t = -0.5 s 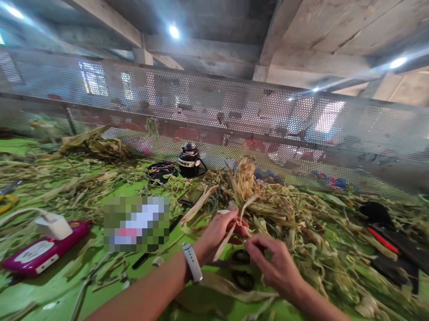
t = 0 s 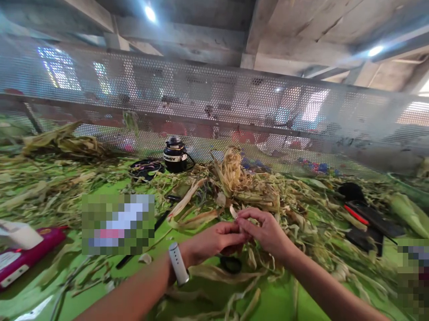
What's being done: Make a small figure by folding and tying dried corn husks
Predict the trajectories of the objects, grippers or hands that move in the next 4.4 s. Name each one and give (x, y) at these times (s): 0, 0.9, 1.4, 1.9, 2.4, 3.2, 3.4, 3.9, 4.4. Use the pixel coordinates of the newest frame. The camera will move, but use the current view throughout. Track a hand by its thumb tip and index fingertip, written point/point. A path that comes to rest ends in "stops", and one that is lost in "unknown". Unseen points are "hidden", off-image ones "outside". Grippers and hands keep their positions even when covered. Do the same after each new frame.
small knotted corn husk strip: (235, 216) (242, 226) (231, 216) (232, 215) (233, 211) (236, 210) (236, 209) (239, 213) (237, 213)
left hand: (251, 237)/(249, 244) (242, 218)/(245, 232) (241, 218)/(237, 223) (241, 219)/(237, 221) (236, 211)/(233, 216) (237, 213)/(237, 216) (234, 209)/(237, 214) (238, 215)/(239, 223) (240, 215)/(239, 225)
right hand: (238, 218)/(238, 226) (253, 210)/(254, 217) (239, 227)/(243, 236) (243, 223)/(245, 234) (249, 215)/(251, 224) (237, 229)/(242, 240) (241, 225)/(245, 235) (236, 225)/(238, 231) (237, 228)/(237, 234)

